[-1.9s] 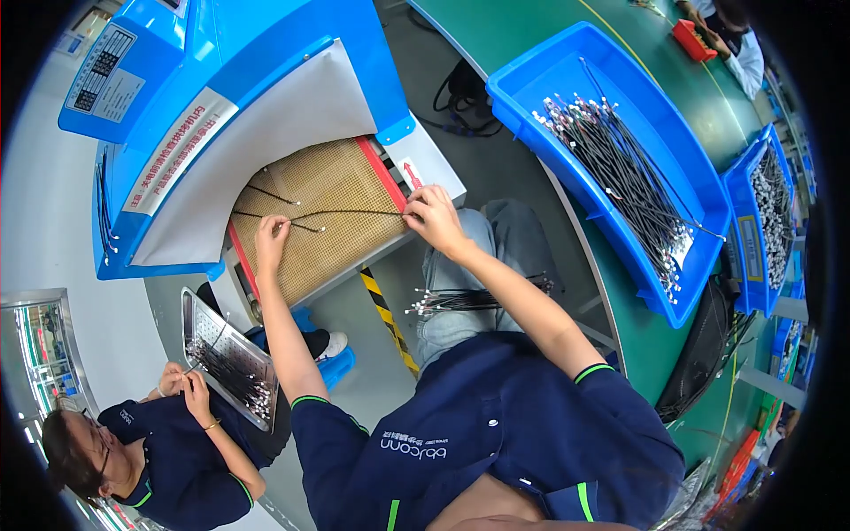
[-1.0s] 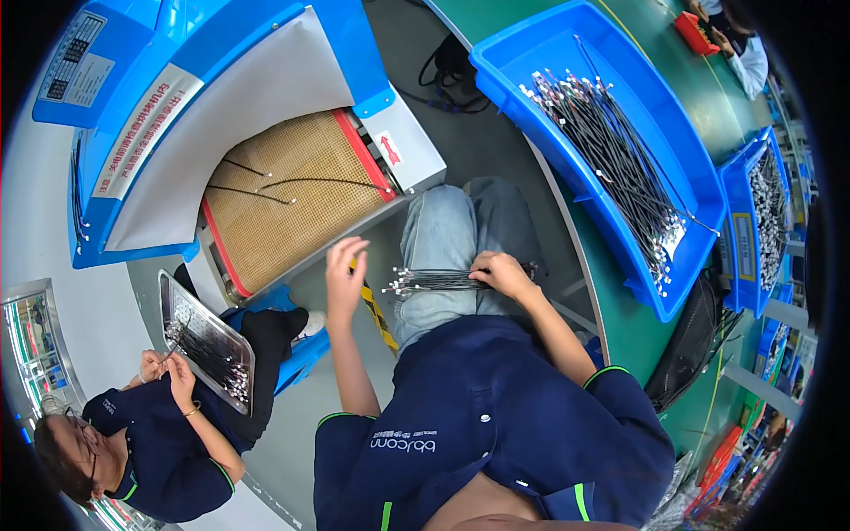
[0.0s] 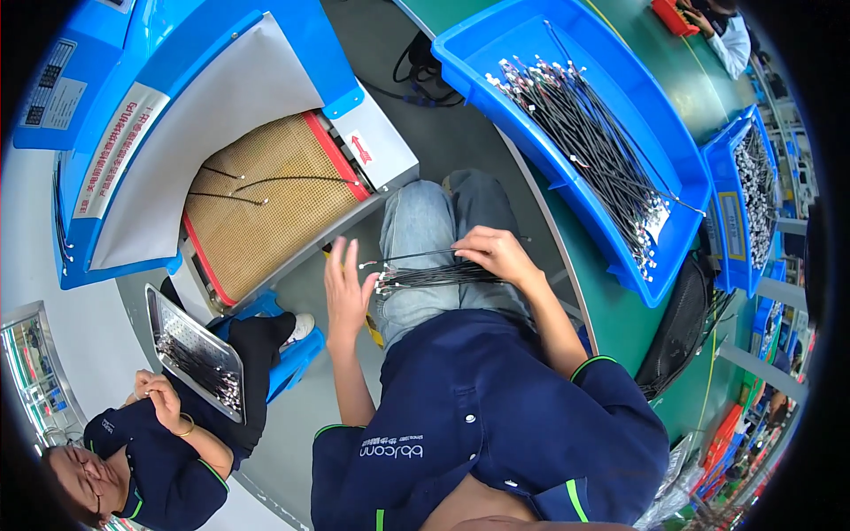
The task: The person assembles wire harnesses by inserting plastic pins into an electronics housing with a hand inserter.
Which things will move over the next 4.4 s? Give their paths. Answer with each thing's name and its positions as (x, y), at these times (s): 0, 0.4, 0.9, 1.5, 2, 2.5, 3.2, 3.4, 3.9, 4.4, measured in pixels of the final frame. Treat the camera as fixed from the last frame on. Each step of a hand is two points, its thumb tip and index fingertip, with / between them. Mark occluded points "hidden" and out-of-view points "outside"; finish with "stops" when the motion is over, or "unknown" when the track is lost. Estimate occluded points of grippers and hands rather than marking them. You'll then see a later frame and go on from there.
black cable with white connectors: (436, 252) (475, 243) (481, 242) (476, 253) (478, 250) (448, 233) (412, 239) (410, 238) (406, 240) (400, 245)
left hand: (375, 270)/(357, 244) (412, 271)/(412, 264) (427, 269)/(424, 263) (423, 267)/(423, 258) (420, 265)/(421, 259) (388, 253)/(383, 242) (367, 252)/(368, 242) (363, 254)/(364, 244) unknown
right hand: (461, 252)/(456, 244) (448, 258)/(442, 251) (444, 266)/(438, 260) (443, 267)/(439, 259) (446, 260)/(446, 255) (464, 238)/(461, 229) (467, 237)/(465, 228) (470, 235)/(467, 224) (468, 232)/(468, 225) (467, 237)/(471, 233)

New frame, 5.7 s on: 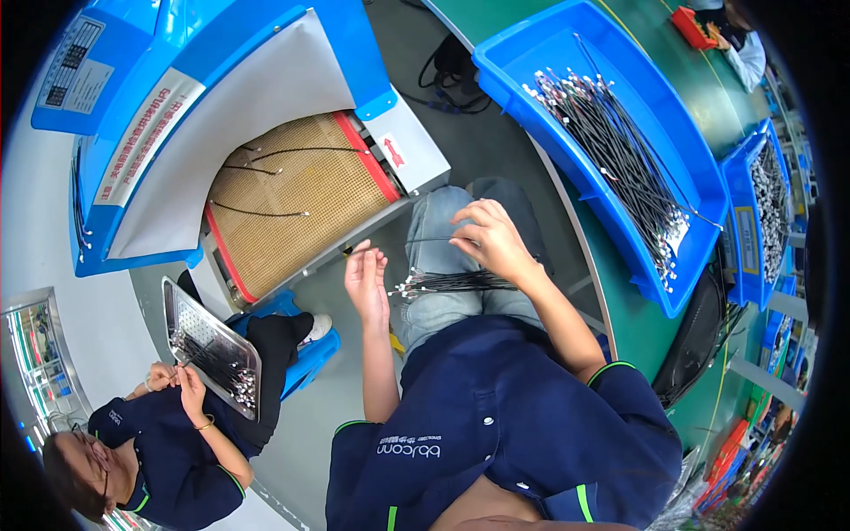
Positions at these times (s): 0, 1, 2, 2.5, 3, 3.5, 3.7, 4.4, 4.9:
black cable with white connectors: (418, 240) (290, 194) (371, 166) stops
black cable with white connectors: hidden hidden (503, 251) (516, 244) (521, 248) (520, 252) (503, 252) (474, 249) (442, 242)
bundle of black cables: (462, 281) (458, 288) (489, 279) stops
left hand: (369, 252)/(366, 239) (433, 294)/(431, 283) (459, 266)/(458, 258) (471, 271)/(467, 263) (476, 266)/(477, 258) (473, 268)/(474, 262) (457, 266)/(458, 259) (461, 250)/(457, 237) (410, 252)/(410, 245)
right hand: (457, 242)/(461, 236) (353, 197)/(357, 191) (492, 259)/(486, 252) (489, 265)/(482, 257) (494, 265)/(491, 258) (497, 264)/(494, 257) (506, 258)/(498, 250) (494, 253)/(490, 243) (514, 238)/(515, 231)

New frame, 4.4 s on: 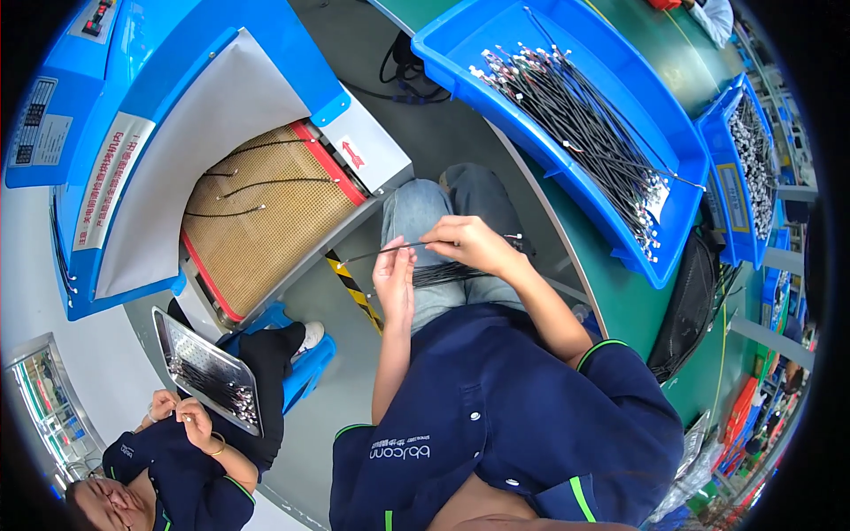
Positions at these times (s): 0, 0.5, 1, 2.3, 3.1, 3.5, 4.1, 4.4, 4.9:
black cable with white connectors: (422, 243) (393, 238) (396, 238) (364, 250) (253, 260) (295, 247) (320, 179) stops
bundle of black cables: (449, 272) (449, 272) (449, 272) (449, 272) (472, 321) (482, 320) (467, 281) (465, 276) (460, 275)
left hand: (401, 248)/(396, 235) (352, 256)/(352, 249) (353, 259)/(352, 250) (336, 262)/(336, 252) (464, 361)/(461, 346) (482, 351)/(480, 336) (455, 283)/(452, 280) (438, 274)/(437, 270) (441, 267)/(439, 259)
right hand: (432, 248)/(427, 238) (454, 228)/(455, 220) (458, 226)/(459, 220) (429, 238)/(432, 227) (336, 240)/(345, 236) (362, 236)/(366, 226) (497, 282)/(489, 265) (497, 268)/(490, 259) (490, 256)/(485, 248)

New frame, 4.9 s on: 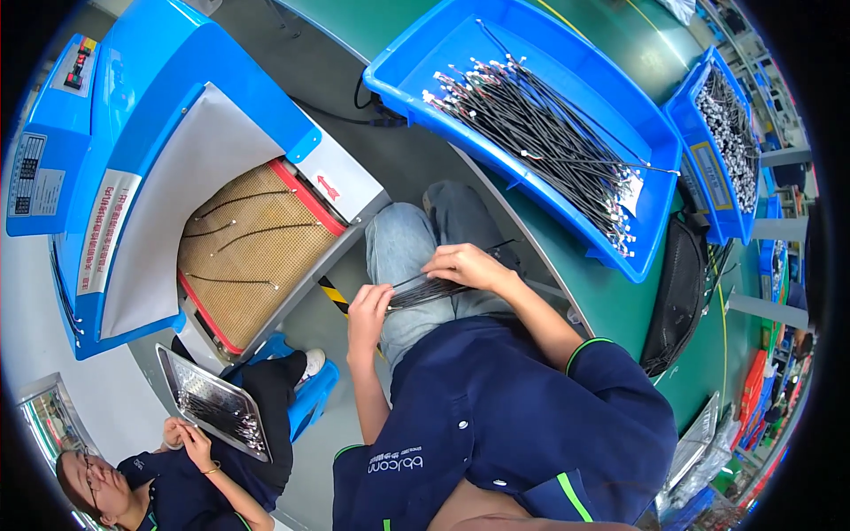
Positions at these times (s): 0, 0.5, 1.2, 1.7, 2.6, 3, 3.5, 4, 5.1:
black cable with white connectors: (438, 268) (437, 260) (443, 276) (433, 275) (385, 266) (377, 274) (363, 274) (363, 279) (306, 300)
left hand: (390, 290)/(389, 284) (391, 298)/(390, 292) (400, 300)/(397, 299) (389, 298)/(385, 293) (350, 291)/(336, 278) (353, 285)/(353, 275) (325, 295)/(325, 285) (324, 299)/(323, 290) (290, 309)/(287, 297)
right hand: (432, 275)/(427, 269) (433, 269)/(429, 263) (409, 295)/(407, 286) (403, 294)/(403, 286) (405, 269)/(400, 260) (396, 274)/(397, 265) (413, 258)/(413, 251) (419, 264)/(421, 259) (354, 291)/(355, 281)

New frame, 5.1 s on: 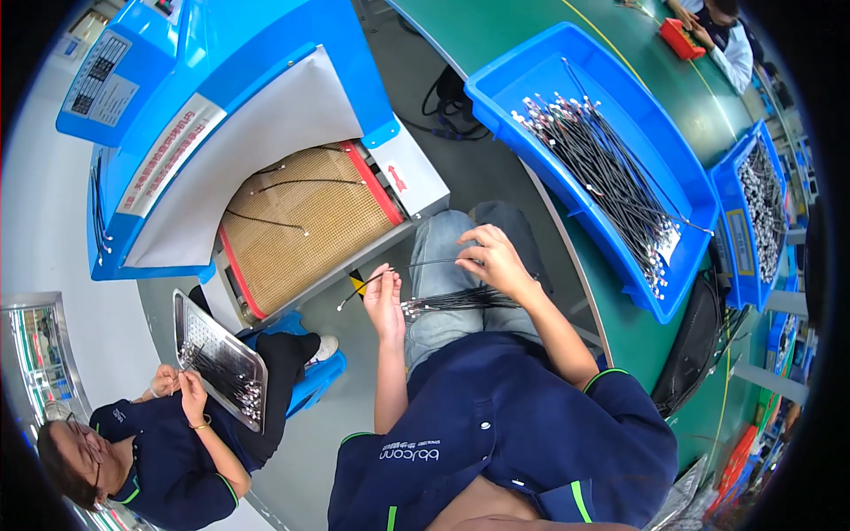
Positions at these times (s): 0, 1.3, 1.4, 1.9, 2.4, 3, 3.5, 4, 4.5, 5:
black cable with white connectors: (409, 265) (325, 196) stops
black cable with white connectors: hidden hidden hidden hidden hidden hidden hidden (544, 308) (518, 308) (513, 304)
bundle of black cables: (462, 300) (474, 335) (478, 341) (499, 346) (529, 357) (519, 347) (526, 340) (499, 324) stops
left hand: (387, 271)/(385, 261) (454, 378)/(461, 369) (459, 386)/(466, 378) (509, 377)/(515, 363) (565, 387)/(570, 375) (546, 366)/(545, 348) (534, 351)/(534, 344) (503, 322)/(500, 319) (473, 317)/(470, 308) (471, 313)/(463, 303)
right hand: (461, 265)/(464, 257) (513, 396)/(517, 385) (549, 416)/(556, 405) (580, 434)/(586, 427) (599, 444)/(602, 438) (572, 361)/(572, 353) (594, 342)/(593, 339) (523, 317)/(520, 313) (499, 310)/(499, 308) (500, 306)/(500, 302)

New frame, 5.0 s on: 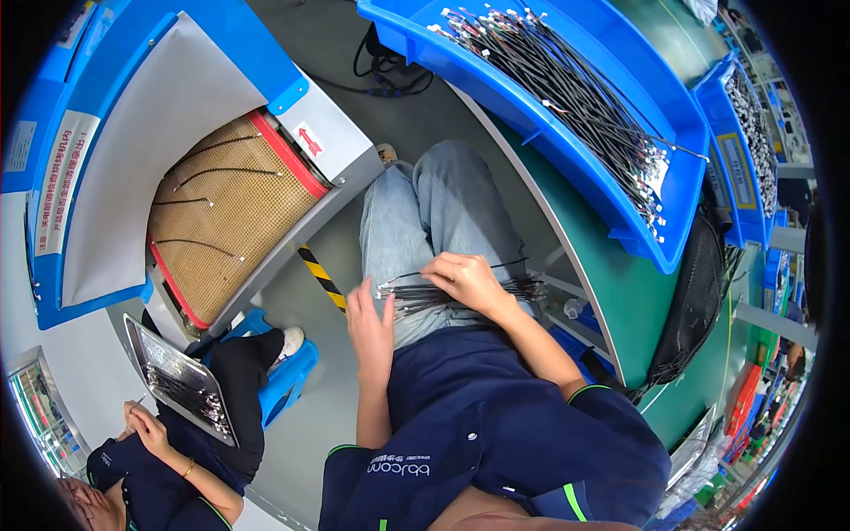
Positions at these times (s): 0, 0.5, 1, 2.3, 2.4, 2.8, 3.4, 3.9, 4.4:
black cable with white connectors: (452, 271) (468, 272) (472, 274) (419, 252) (414, 256) (399, 253) (392, 253) stops
left hand: (388, 292)/(373, 278) (410, 295)/(407, 286) (417, 293)/(415, 282) (379, 268)/(363, 251) (393, 268)/(381, 251) (361, 268)/(360, 258) (346, 272)/(346, 263) (340, 276)/(342, 267) (345, 281)/(348, 273)
right hand: (431, 276)/(429, 270) (432, 287)/(426, 279) (434, 288)/(431, 280) (456, 253)/(454, 245) (446, 258)/(444, 249) (462, 248)/(461, 240) (469, 240)/(471, 234) stops

